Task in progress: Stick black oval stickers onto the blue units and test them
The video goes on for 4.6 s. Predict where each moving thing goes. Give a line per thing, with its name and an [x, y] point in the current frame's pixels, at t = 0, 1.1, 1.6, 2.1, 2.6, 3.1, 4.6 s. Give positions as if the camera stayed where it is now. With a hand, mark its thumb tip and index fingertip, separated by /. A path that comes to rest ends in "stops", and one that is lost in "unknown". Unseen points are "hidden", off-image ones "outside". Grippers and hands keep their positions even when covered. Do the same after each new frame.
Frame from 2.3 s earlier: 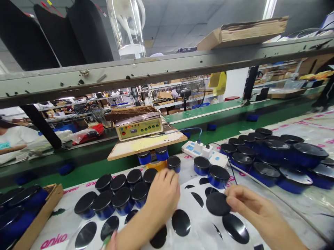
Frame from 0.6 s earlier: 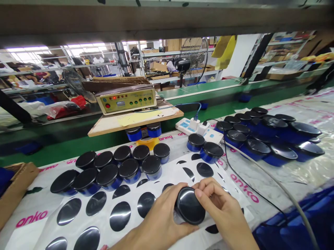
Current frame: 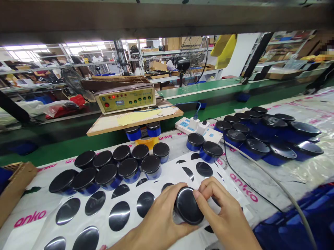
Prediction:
blue unit with black top: [188, 207] [174, 143] stops
blue unit with black top: [151, 167] [151, 167] [151, 167] [153, 170] [161, 183] [161, 183] [165, 185]
black oval sticker: [189, 205] [174, 138] stops
black oval sticker: [172, 195] [172, 195] [176, 190] [180, 185] [164, 181] [164, 180] [166, 182]
left hand: [196, 226]/[191, 189] [172, 232]/[164, 179] [165, 239]/[154, 180] [159, 171]/[153, 156] [170, 190]/[161, 163] [172, 193]/[162, 165] [172, 193]/[166, 165]
right hand: [198, 191]/[206, 204] [174, 161]/[167, 152] [179, 205]/[173, 210] [190, 171]/[193, 181] [175, 171]/[178, 181] [173, 171]/[176, 182] [167, 175]/[161, 165]

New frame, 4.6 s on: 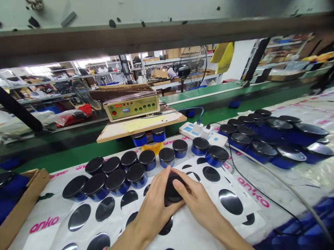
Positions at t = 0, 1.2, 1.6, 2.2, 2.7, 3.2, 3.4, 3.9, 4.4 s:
blue unit with black top: [173, 189] hidden hidden [193, 159] stops
blue unit with black top: [217, 156] [217, 156] [217, 156] [215, 154] [225, 160] [221, 158] [222, 156] [172, 175] [167, 179]
black oval sticker: [174, 187] hidden hidden [192, 155] stops
right hand: [175, 180]/[167, 170] [182, 162]/[185, 151] [163, 168]/[167, 152] [212, 156]/[211, 144] [223, 163]/[209, 153] [218, 157]/[209, 151] [218, 155]/[211, 145] [178, 164]/[170, 153] [196, 147]/[189, 141]

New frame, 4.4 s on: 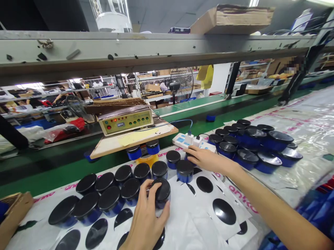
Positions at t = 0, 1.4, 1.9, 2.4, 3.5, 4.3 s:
blue unit with black top: [161, 192] [156, 189] stops
blue unit with black top: [192, 156] [189, 164] [187, 187] [174, 214] [172, 221] [173, 220]
left hand: [163, 200]/[161, 184] [158, 204]/[170, 196] [159, 204]/[169, 193] [163, 230]/[163, 192] [173, 249]/[162, 204] [178, 247]/[166, 204]
right hand: [188, 157]/[182, 152] [196, 178]/[184, 180] [195, 198]/[195, 165] [188, 224]/[174, 190] [196, 237]/[181, 199] [198, 226]/[181, 198]

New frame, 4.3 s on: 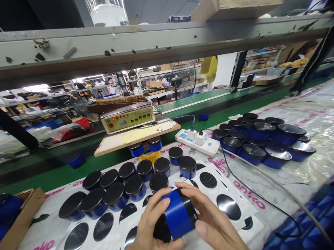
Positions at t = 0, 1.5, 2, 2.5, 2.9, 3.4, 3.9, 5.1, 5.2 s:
blue unit with black top: [159, 183] [159, 183] [159, 183] [159, 183] [159, 186] [159, 193] [161, 193] [162, 185] [161, 185]
blue unit with black top: [176, 215] [197, 153] stops
black oval sticker: hidden hidden hidden hidden [164, 173] [159, 189] [159, 190] [161, 182] [159, 181]
left hand: [182, 242]/[168, 200] [172, 218]/[184, 203] [148, 238]/[157, 215] [150, 228]/[153, 204] [166, 197]/[153, 171] [166, 203]/[155, 178] [167, 203]/[154, 179] [156, 195]/[159, 176] [151, 192]/[156, 174]
right hand: [201, 222]/[184, 194] [195, 153]/[192, 146] outside unknown

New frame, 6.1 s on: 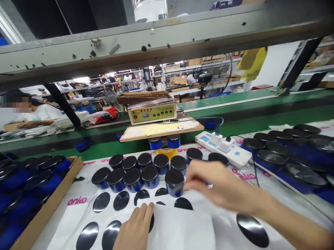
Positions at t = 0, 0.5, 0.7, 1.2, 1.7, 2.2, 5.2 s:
black oval sticker: [179, 187] [179, 158] [178, 161] [178, 161] [178, 162] [178, 162] hidden
left hand: [139, 218]/[152, 205] [190, 196]/[194, 189] [186, 194]/[189, 194] [187, 195]/[190, 194] [186, 196]/[190, 194] [188, 198]/[190, 194] unknown
right hand: [183, 185]/[188, 188] [183, 150]/[188, 157] [182, 152]/[187, 159] [181, 155]/[188, 161] [181, 156]/[187, 161] [182, 155]/[184, 155] [151, 161]/[154, 167]

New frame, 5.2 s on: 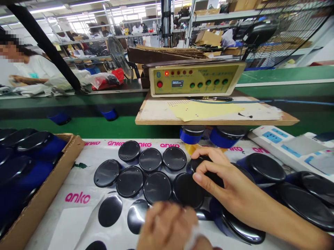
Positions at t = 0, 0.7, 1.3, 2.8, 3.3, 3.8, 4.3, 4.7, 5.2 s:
blue unit with black top: [316, 187] [316, 187] [316, 187] [316, 187] [325, 193] [292, 249] outside outside outside
black oval sticker: [188, 190] [207, 181] [191, 195] [189, 192] stops
right hand: [195, 174]/[199, 184] [215, 175]/[214, 180] [199, 179]/[201, 189] [317, 160]/[294, 142] outside/[300, 190] unknown

